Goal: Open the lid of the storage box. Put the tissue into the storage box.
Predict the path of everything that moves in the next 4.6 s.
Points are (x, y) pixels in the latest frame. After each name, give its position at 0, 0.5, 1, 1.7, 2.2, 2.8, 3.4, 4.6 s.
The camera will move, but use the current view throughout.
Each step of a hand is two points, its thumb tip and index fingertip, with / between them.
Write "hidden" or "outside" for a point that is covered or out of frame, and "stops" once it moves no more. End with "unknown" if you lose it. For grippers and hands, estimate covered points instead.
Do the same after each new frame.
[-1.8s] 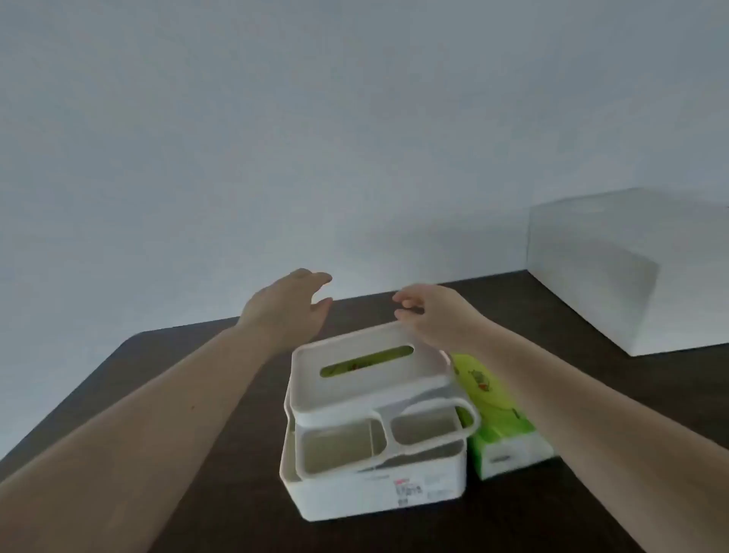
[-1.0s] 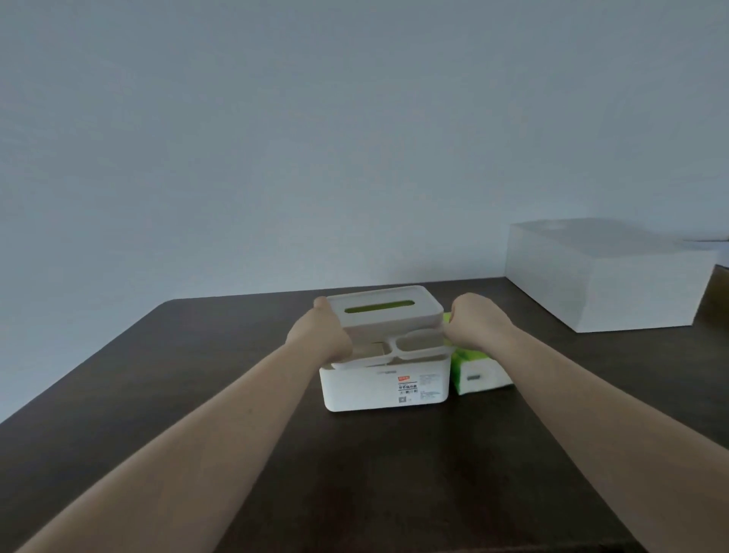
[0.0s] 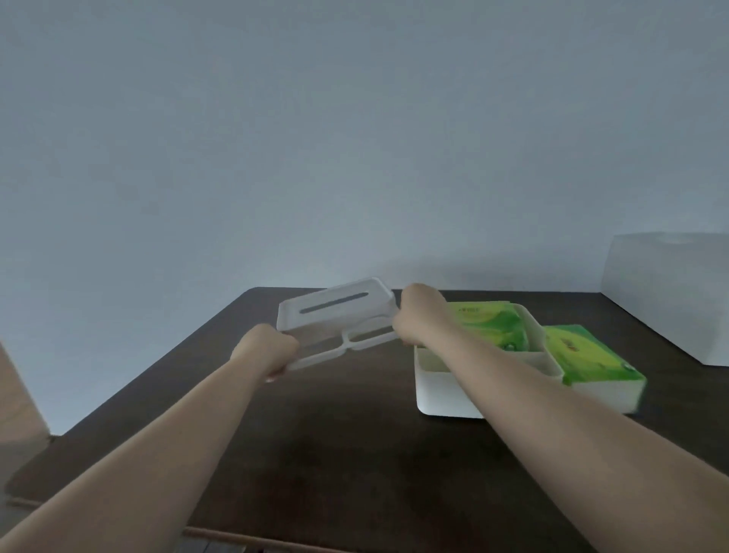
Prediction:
white slotted lid: (338, 320) (328, 358) (365, 366) (365, 366) (365, 366) (365, 366) (365, 366) (337, 358)
flat green tissue pack: (484, 324) (484, 324) (484, 324) (476, 324) (474, 260) (423, 296) (420, 302) (412, 310)
full green tissue pack: (590, 365) (590, 365) (590, 365) (583, 368) (575, 354) (517, 286) (482, 320) (489, 324)
left hand: (277, 354)/(282, 363) (269, 387)/(273, 393) (320, 343)/(317, 345) (458, 345)/(444, 318) (428, 266)/(429, 266) (381, 297)/(387, 294) (385, 313)/(383, 301) (276, 379)/(282, 383)
right hand: (410, 325)/(409, 324) (389, 354)/(383, 354) (467, 291)/(460, 297) (550, 362)/(579, 338) (571, 362)/(578, 322) (531, 311)/(506, 261) (508, 341)/(457, 310) (393, 340)/(385, 338)

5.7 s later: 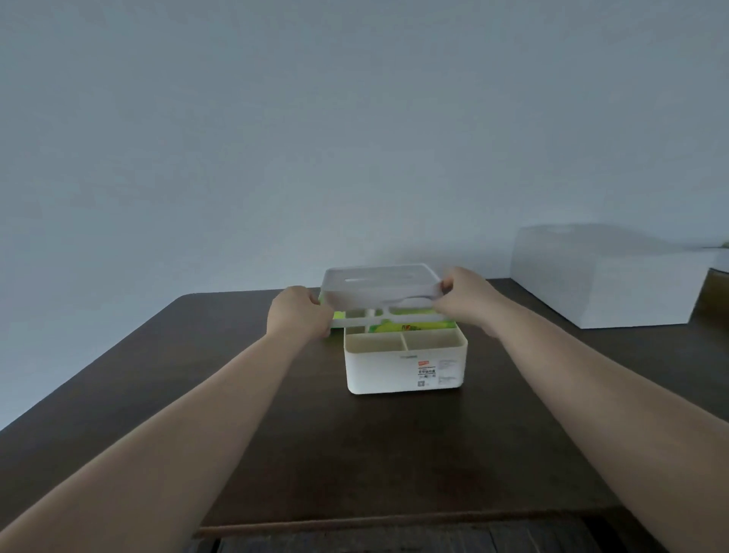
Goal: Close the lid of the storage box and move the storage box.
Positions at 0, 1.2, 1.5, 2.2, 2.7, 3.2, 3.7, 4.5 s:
white slotted lid: (382, 293) (395, 315) (395, 315) (396, 319) (396, 321) (396, 323) (396, 321) (433, 302)
white storage box: (404, 355) (404, 355) (404, 355) (404, 355) (404, 355) (404, 355) (404, 355) (447, 335)
left hand: (320, 307)/(323, 321) (345, 307)/(341, 332) (338, 315)/(336, 332) (345, 317)/(340, 320) (347, 303)/(353, 308) (347, 308)/(347, 300) (364, 300)/(350, 311) (384, 329)/(390, 336)
right hand: (437, 300)/(439, 302) (426, 316)/(444, 306) (431, 310)/(443, 294) (432, 305)/(447, 320) (443, 301)/(438, 312) (421, 293)/(431, 296) (431, 299)/(442, 311) (503, 330)/(501, 334)

